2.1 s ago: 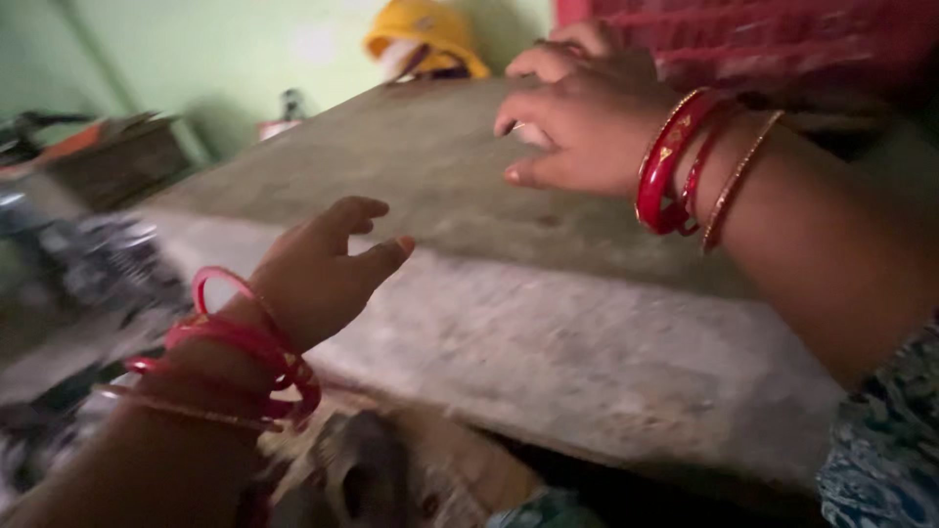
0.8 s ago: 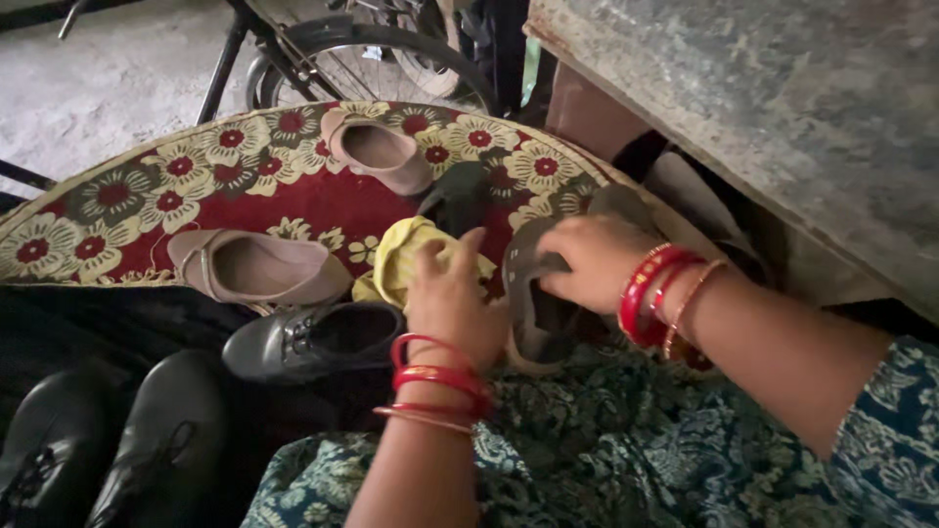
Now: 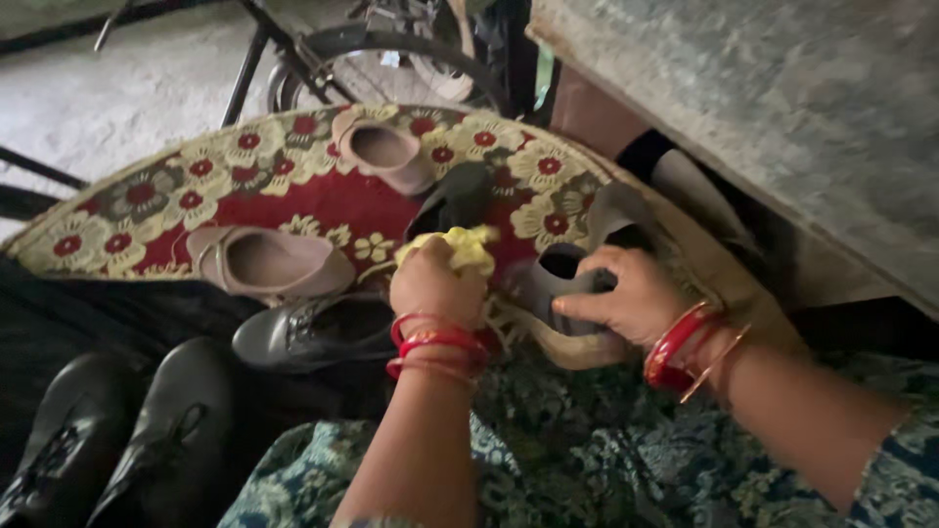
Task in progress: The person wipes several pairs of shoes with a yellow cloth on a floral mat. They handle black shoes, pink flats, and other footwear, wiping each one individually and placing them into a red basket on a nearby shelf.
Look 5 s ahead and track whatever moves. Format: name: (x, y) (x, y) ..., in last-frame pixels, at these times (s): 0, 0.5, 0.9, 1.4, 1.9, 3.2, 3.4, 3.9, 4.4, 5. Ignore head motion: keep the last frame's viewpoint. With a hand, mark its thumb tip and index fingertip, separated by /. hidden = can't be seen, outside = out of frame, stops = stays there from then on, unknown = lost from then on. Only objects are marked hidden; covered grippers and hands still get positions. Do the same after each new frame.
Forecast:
yellow cloth: (458, 249) (602, 260) (572, 240) (486, 233) (510, 229) (615, 234) (533, 314) (579, 220) (479, 290) (488, 276)
grey slip-on shoe with tan sole: (558, 305) (619, 317) (608, 279) (564, 245) (573, 236) (499, 288) (577, 263) (591, 269) (551, 273) (568, 268)
left hand: (467, 265)/(452, 259) (586, 287)/(590, 232) (561, 250)/(556, 218) (487, 249)/(467, 218) (504, 253)/(486, 237) (593, 250)/(577, 211) (511, 273)/(503, 276) (541, 245)/(557, 203) (481, 296)/(470, 283) (493, 322)/(477, 269)
right hand: (558, 303)/(570, 282) (597, 250)/(580, 244) (600, 239)/(595, 236) (591, 228)/(607, 204) (570, 236)/(590, 216) (571, 256)/(553, 234) (603, 266)/(555, 223) (563, 306)/(567, 204) (595, 280)/(576, 214) (599, 279)/(588, 177)

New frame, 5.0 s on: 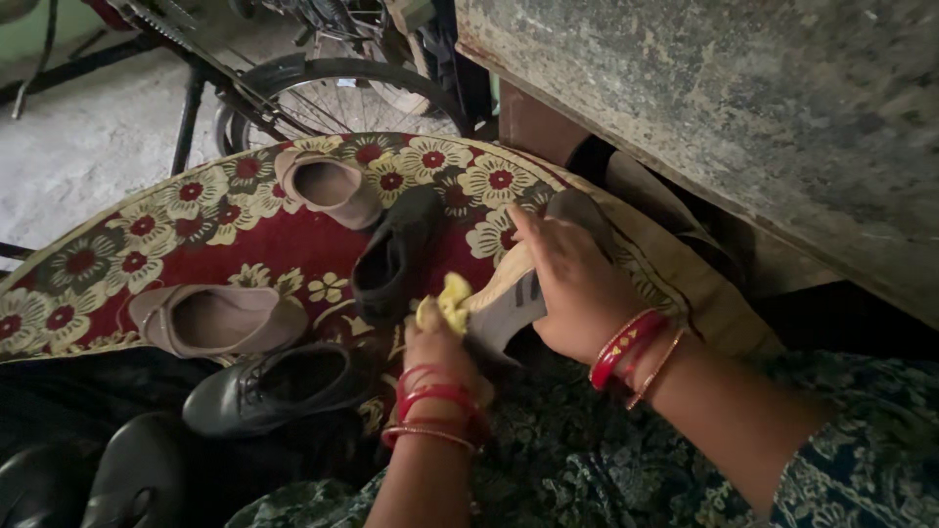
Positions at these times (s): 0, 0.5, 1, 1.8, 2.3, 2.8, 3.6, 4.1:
yellow cloth: (446, 307) (508, 263) (462, 290) (469, 267) (369, 265) (520, 254) (385, 232) (368, 261)
grey slip-on shoe with tan sole: (506, 302) (454, 325) (519, 289) (503, 277) (469, 300) (513, 211) (473, 298) (460, 304)
left hand: (458, 353)/(435, 301) (518, 308)/(510, 252) (480, 294)/(464, 258) (477, 276)/(462, 257) (360, 250)/(340, 244) (560, 285)/(508, 233) (386, 234)/(386, 226) (382, 263)/(347, 251)
right hand: (546, 302)/(514, 205) (532, 293)/(518, 181) (523, 310)/(516, 196) (540, 257)/(527, 249) (526, 311)/(483, 283) (544, 238)/(508, 244) (508, 319)/(511, 278) (512, 303)/(504, 253)

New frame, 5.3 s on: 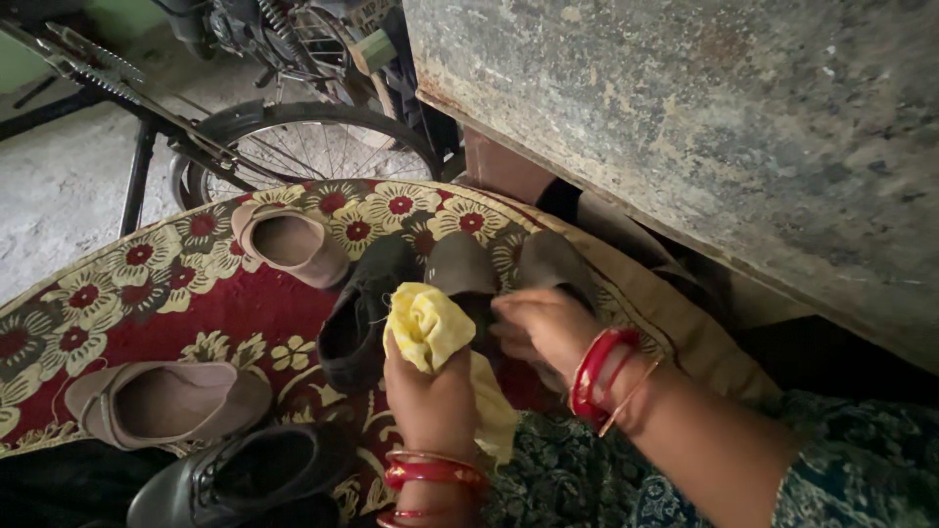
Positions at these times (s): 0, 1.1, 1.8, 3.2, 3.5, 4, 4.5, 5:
yellow cloth: (431, 331) (380, 315) (367, 332) (431, 292) (401, 300) (479, 314) (366, 370) (224, 362)
grey slip-on shoe with tan sole: (555, 286) (495, 452) (486, 414) (519, 348) (484, 357) (423, 397) (477, 385) (467, 393)
left hand: (463, 332)/(424, 302) (403, 326)/(400, 298) (384, 333)/(364, 329) (466, 318)/(447, 278) (417, 319)/(408, 352) (493, 347)/(469, 306) (371, 375)/(364, 375) (201, 363)/(207, 331)
right hand: (502, 297)/(487, 298) (482, 428)/(449, 385) (491, 422)/(441, 399) (465, 372)/(463, 296) (471, 402)/(439, 323) (456, 372)/(431, 329) (475, 391)/(459, 300) (501, 422)/(463, 324)

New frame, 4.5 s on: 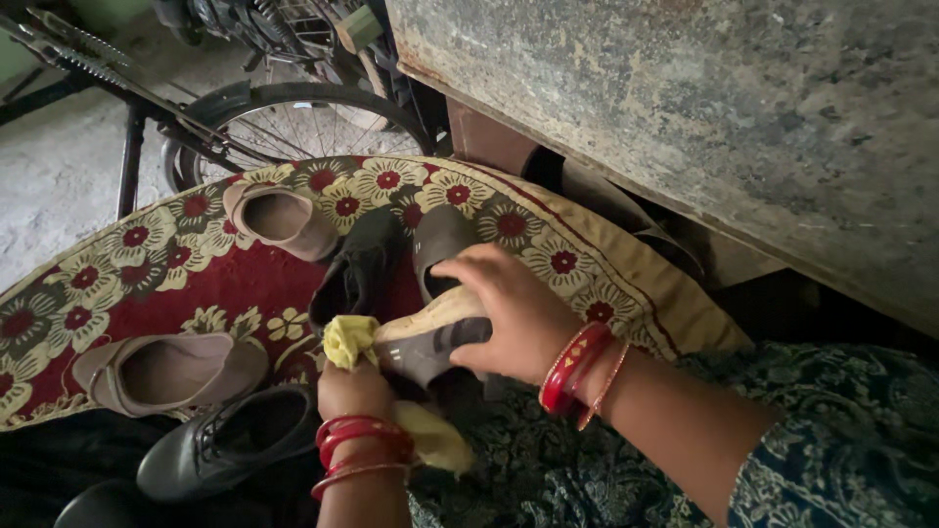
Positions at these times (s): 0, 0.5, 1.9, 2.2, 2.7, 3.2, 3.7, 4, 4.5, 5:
yellow cloth: (354, 345) (205, 337) (350, 342) (445, 290) (377, 319) (353, 310) (346, 314) (352, 301) (307, 326) (392, 268)
grey slip-on shoe with tan sole: (433, 340) (425, 351) (427, 350) (382, 366) (444, 332) (439, 328) (433, 348) (435, 330) (412, 338) (441, 307)
left hand: (359, 350)/(352, 350) (180, 338)/(187, 308) (371, 359)/(339, 313) (460, 333)/(455, 286) (402, 354)/(393, 305) (390, 355)/(376, 299) (359, 327)/(323, 310) (377, 316)/(351, 290) (300, 325)/(277, 317) (409, 314)/(380, 275)
right hand: (453, 358)/(434, 269) (480, 387)/(441, 294) (482, 345)/(460, 286) (455, 324)/(441, 279) (488, 321)/(460, 262) (500, 311)/(470, 273) (474, 357)/(441, 315) (480, 334)/(445, 286) (493, 333)/(450, 281) (493, 327)/(470, 272)

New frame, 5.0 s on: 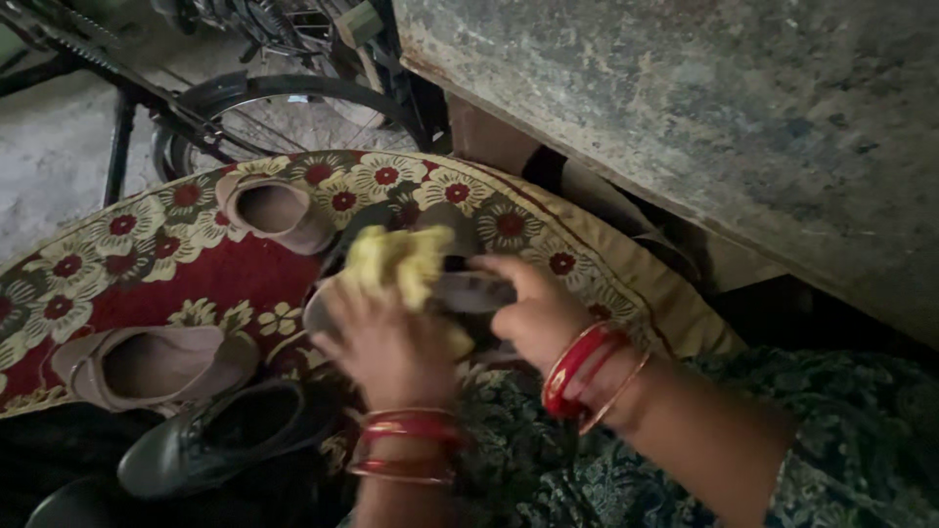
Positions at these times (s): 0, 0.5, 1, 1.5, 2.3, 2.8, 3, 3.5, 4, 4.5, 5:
yellow cloth: (396, 264) (383, 277) (326, 320) (443, 272) (421, 269) (396, 261) (455, 253) (322, 268) (343, 265) (367, 260) (340, 264)
grey slip-on shoe with tan sole: (448, 305) (452, 299) (428, 309) (388, 306) (434, 305) (436, 292) (394, 298) (430, 293) (433, 307) (448, 307) (443, 287)
left hand: (413, 313)/(383, 271) (401, 317)/(388, 258) (340, 337)/(310, 288) (464, 309)/(492, 248) (414, 304)/(444, 245) (403, 310)/(428, 239) (483, 309)/(512, 233) (332, 296)/(316, 243) (361, 264)/(328, 231) (388, 294)/(358, 251) (361, 287)/(306, 248)
right hand: (502, 327)/(477, 270) (501, 309)/(475, 255) (494, 307)/(457, 249) (485, 309)/(458, 256) (489, 314)/(474, 230) (498, 308)/(476, 231) (481, 283)/(471, 218) (498, 304)/(487, 231) (484, 320)/(452, 276) (487, 300)/(460, 300) (490, 289)/(467, 289)

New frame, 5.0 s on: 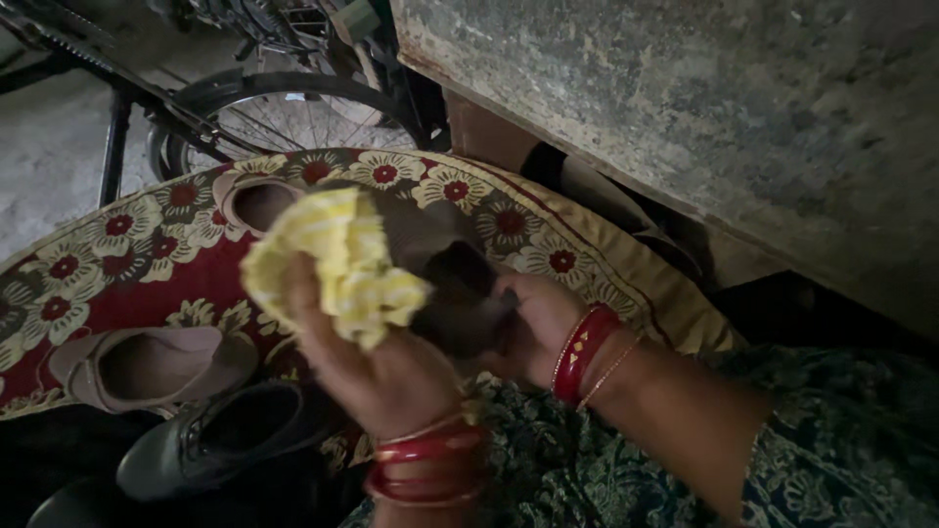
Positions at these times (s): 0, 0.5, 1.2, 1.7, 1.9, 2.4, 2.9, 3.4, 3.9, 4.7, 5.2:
yellow cloth: (335, 264) (413, 270) (484, 258) (371, 264) (428, 277) (291, 290) (299, 283) (399, 325) (433, 271) (444, 257) (341, 288)
grey slip-on shoe with tan sole: (440, 286) (409, 254) (470, 209) (438, 278) (417, 237) (428, 294) (443, 344) (441, 332) (373, 395) (371, 375) (442, 309)
left hand: (356, 287)/(300, 248) (436, 287)/(384, 271) (500, 294)/(477, 245) (382, 284)/(369, 256) (463, 318)/(418, 268) (266, 302)/(283, 282) (400, 299)/(350, 253) (382, 350)/(363, 316) (463, 335)/(457, 269) (447, 345)/(443, 260) (380, 356)/(378, 325)
right hand: (487, 288)/(464, 287) (470, 290)/(430, 271) (487, 229)/(452, 234) (463, 271)/(444, 242) (493, 231)/(442, 254) (483, 331)/(462, 257) (464, 356)/(466, 288) (468, 336)/(461, 275) (438, 282)/(417, 261) (443, 295)/(435, 253) (480, 280)/(493, 250)

